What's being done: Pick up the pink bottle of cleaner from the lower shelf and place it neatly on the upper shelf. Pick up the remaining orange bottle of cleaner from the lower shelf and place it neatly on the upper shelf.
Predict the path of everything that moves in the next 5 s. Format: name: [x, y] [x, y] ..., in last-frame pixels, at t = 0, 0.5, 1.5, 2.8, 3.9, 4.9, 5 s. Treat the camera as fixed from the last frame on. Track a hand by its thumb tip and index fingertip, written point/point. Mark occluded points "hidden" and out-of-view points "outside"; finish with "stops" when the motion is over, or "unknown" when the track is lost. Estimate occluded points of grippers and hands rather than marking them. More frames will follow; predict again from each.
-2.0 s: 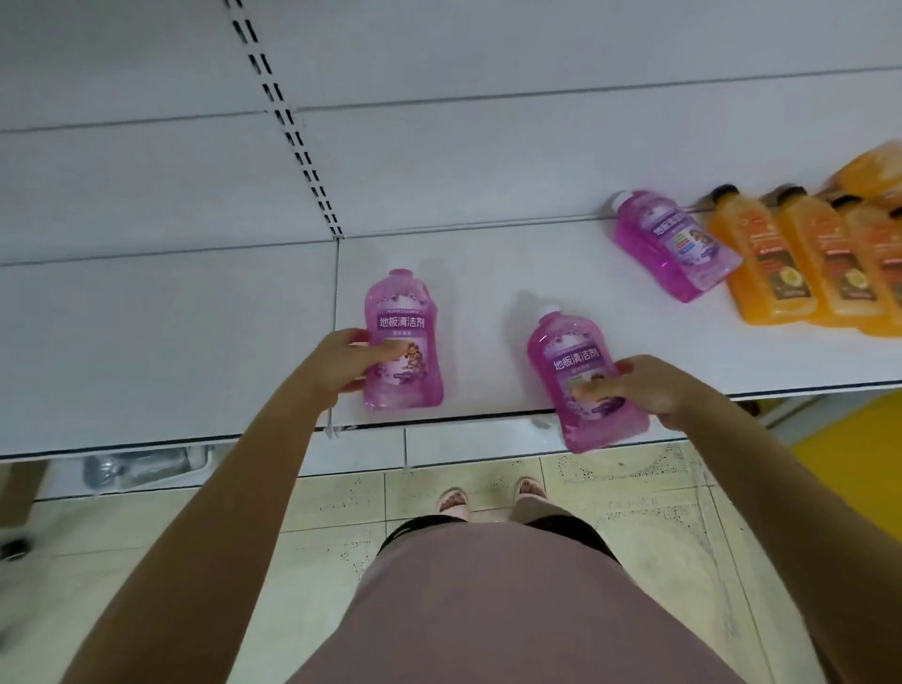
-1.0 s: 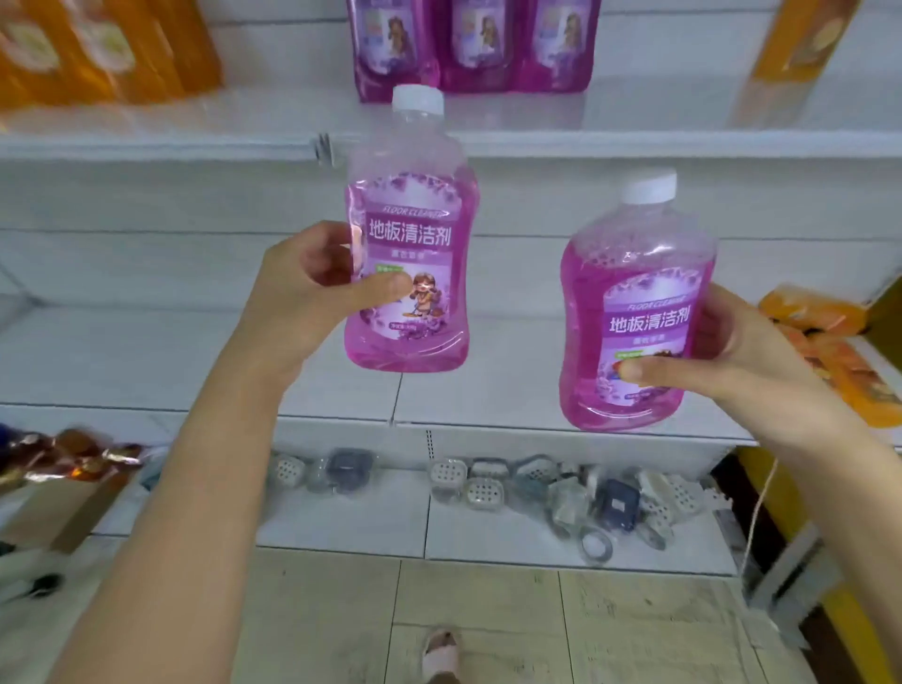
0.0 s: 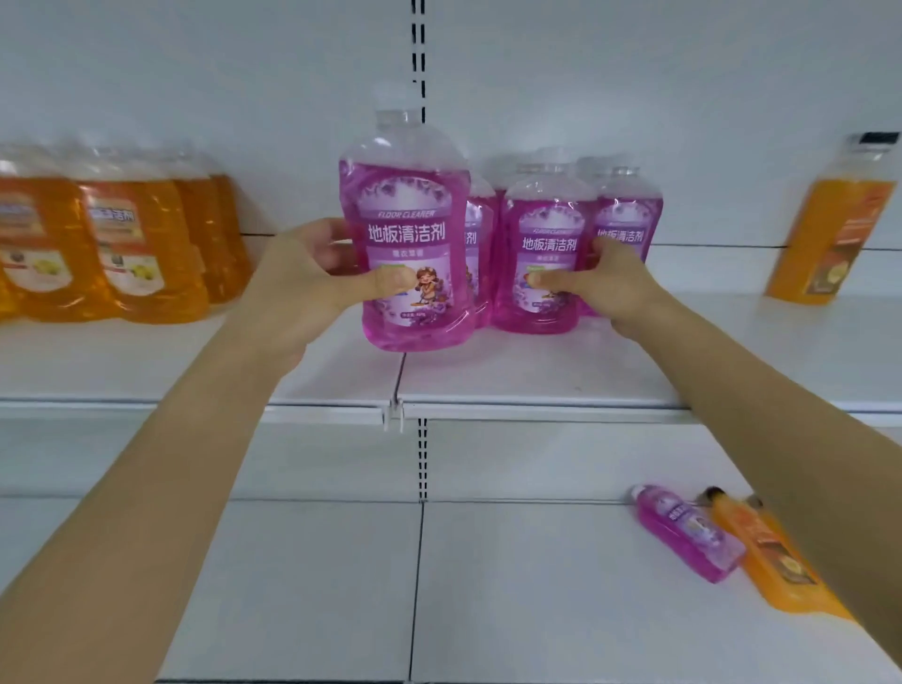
pink floor cleaner bottle: [409, 226] [621, 196] [633, 248] hidden hidden hidden hidden
pink floor cleaner bottle: [543, 247] [581, 271] stops
pink floor cleaner bottle: [688, 532] [688, 532] [688, 532] [688, 532] [688, 532] [642, 598] [632, 601]
orange cleaner bottle with black cap: [765, 553] [765, 553] [765, 553] [765, 553] [761, 548] [759, 591] [755, 593]
left hand: [413, 280]/[397, 227] [644, 257]/[610, 213] [648, 272]/[604, 194] outside [679, 570]/[662, 538] [651, 582]/[626, 562] [653, 576]/[606, 568]
right hand: [528, 282]/[552, 255] [700, 321]/[686, 306] [731, 357]/[699, 341] outside [745, 534]/[740, 517] [775, 597]/[795, 591] [766, 586]/[789, 589]

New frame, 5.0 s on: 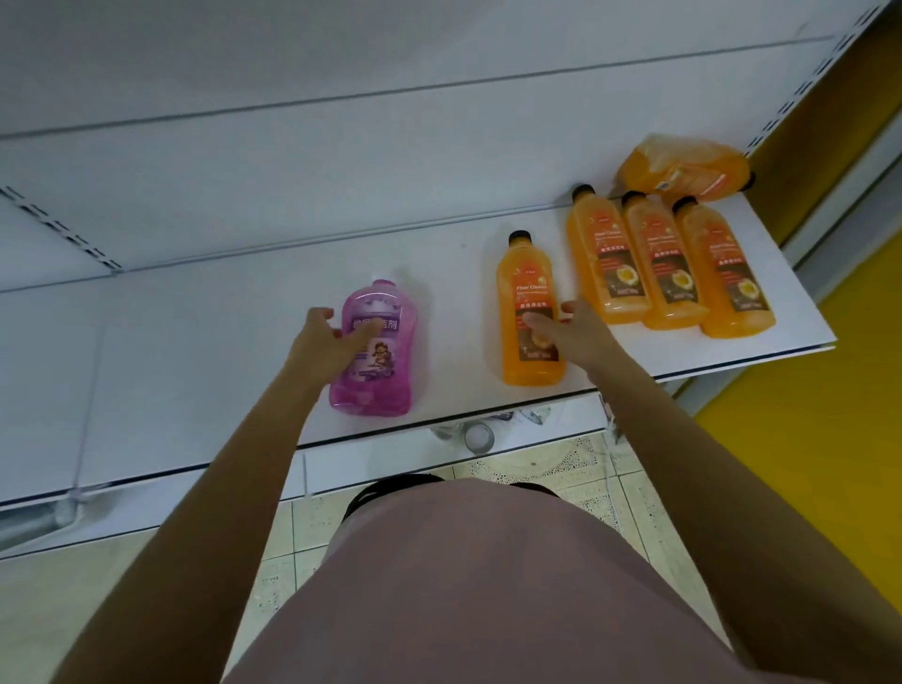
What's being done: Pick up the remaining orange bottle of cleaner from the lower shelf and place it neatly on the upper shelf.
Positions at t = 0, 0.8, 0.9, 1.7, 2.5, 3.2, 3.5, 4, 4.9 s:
pink floor cleaner bottle: [375, 350] [269, 405] [214, 438] hidden hidden hidden hidden hidden hidden
orange cleaner bottle with black cap: [528, 312] [488, 403] [460, 433] hidden hidden hidden hidden hidden hidden
left hand: [381, 325]/[343, 321] [273, 422]/[247, 391] [222, 471]/[192, 427] unknown
right hand: [522, 311]/[563, 303] [487, 446]/[495, 404] [459, 486]/[470, 437] unknown

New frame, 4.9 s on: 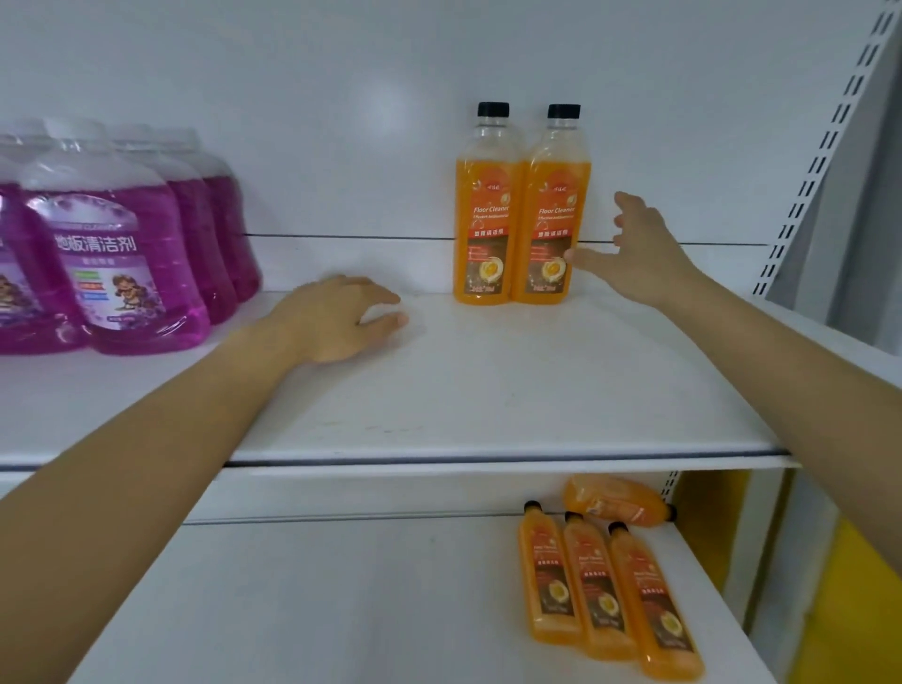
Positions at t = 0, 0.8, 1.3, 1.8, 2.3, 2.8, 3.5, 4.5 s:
orange cleaner bottle with black cap: [548, 575] [548, 575] [548, 575] [545, 569] [462, 605] [429, 628] [432, 627] [603, 201]
orange cleaner bottle with black cap: [598, 588] [598, 588] [598, 588] [598, 588] [589, 581] [571, 628] [591, 670] outside
left hand: [412, 318]/[400, 296] outside/[396, 677] outside [561, 571]/[519, 562] [477, 616]/[444, 615] [439, 611]/[408, 629] [433, 658]/[409, 613] [645, 261]/[531, 183]
right hand: [557, 249]/[614, 190] outside/[561, 678] outside [641, 600]/[639, 588] [576, 599]/[596, 571] [559, 634]/[589, 620] outside/[596, 664] outside

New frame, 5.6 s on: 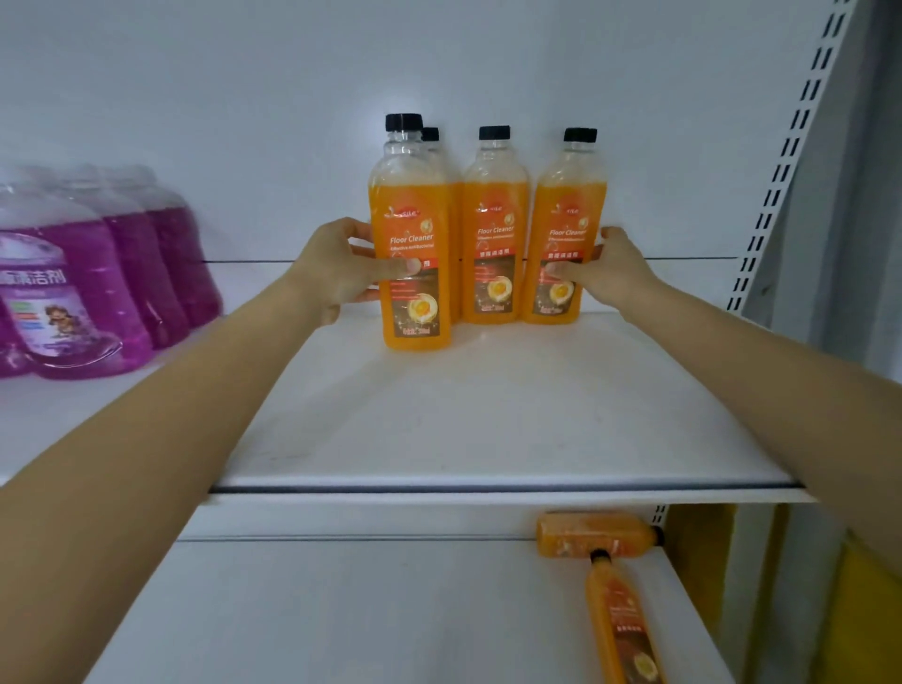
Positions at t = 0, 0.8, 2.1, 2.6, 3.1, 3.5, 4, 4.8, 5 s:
orange cleaner bottle with black cap: [411, 237] [429, 237] hidden hidden hidden hidden hidden hidden [435, 253]
orange cleaner bottle with black cap: [623, 623] [623, 623] [623, 623] [623, 623] [624, 639] [622, 636] [616, 639] [502, 654] [476, 642]
orange cleaner bottle with black cap: [598, 534] [598, 534] [598, 534] [599, 535] [567, 544] [467, 608] [470, 625] [312, 637] [267, 596]
left hand: [422, 258]/[391, 237] [430, 259]/[384, 221] outside [553, 544]/[554, 516] [544, 559]/[525, 532] [483, 632]/[454, 642] [489, 625]/[466, 637] outside/[287, 666] outside/[224, 641]
right hand: [544, 266]/[583, 239] [556, 354]/[556, 345] outside [659, 665]/[662, 638] [634, 657]/[650, 654] [614, 638]/[624, 650] [612, 656]/[623, 656] outside/[501, 667] outside/[465, 664]

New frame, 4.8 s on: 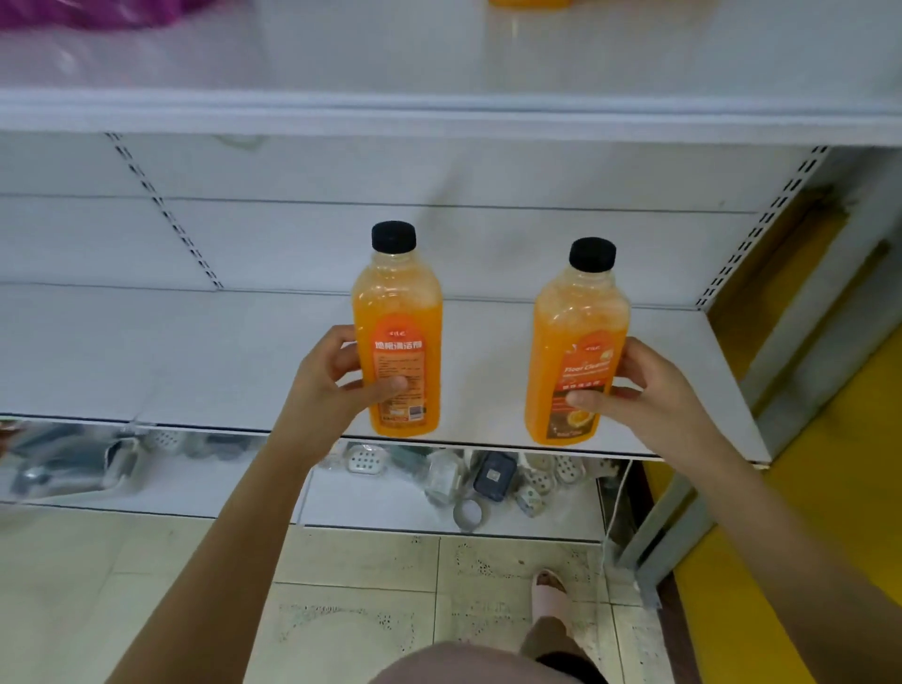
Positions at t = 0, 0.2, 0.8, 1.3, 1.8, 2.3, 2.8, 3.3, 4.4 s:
orange cleaner bottle with black cap: [578, 346] [580, 303] outside outside outside stops
orange cleaner bottle with black cap: [399, 333] [356, 265] outside outside outside outside outside outside outside
left hand: [404, 379]/[386, 340] [377, 357]/[344, 281] outside outside outside outside outside [614, 19]/[584, 13] outside
right hand: [560, 392]/[577, 353] [562, 380]/[569, 319] outside outside outside outside outside outside outside

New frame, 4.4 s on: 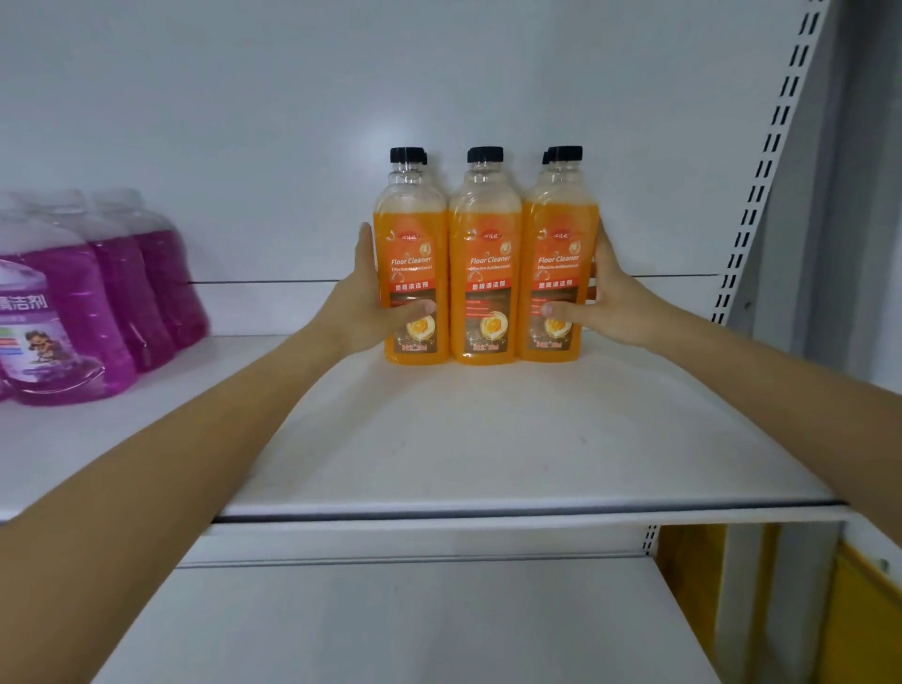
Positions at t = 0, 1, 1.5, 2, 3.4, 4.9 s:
pink floor cleaner bottle: [54, 307] [54, 307] [54, 307] [54, 307] [11, 302] outside
left hand: [435, 297]/[382, 218] [435, 349]/[476, 268] [428, 295]/[433, 247] [85, 246]/[100, 211] outside outside
right hand: [536, 303]/[576, 217] [557, 333]/[544, 248] [549, 310]/[543, 245] [257, 331]/[221, 273] [68, 376]/outside outside

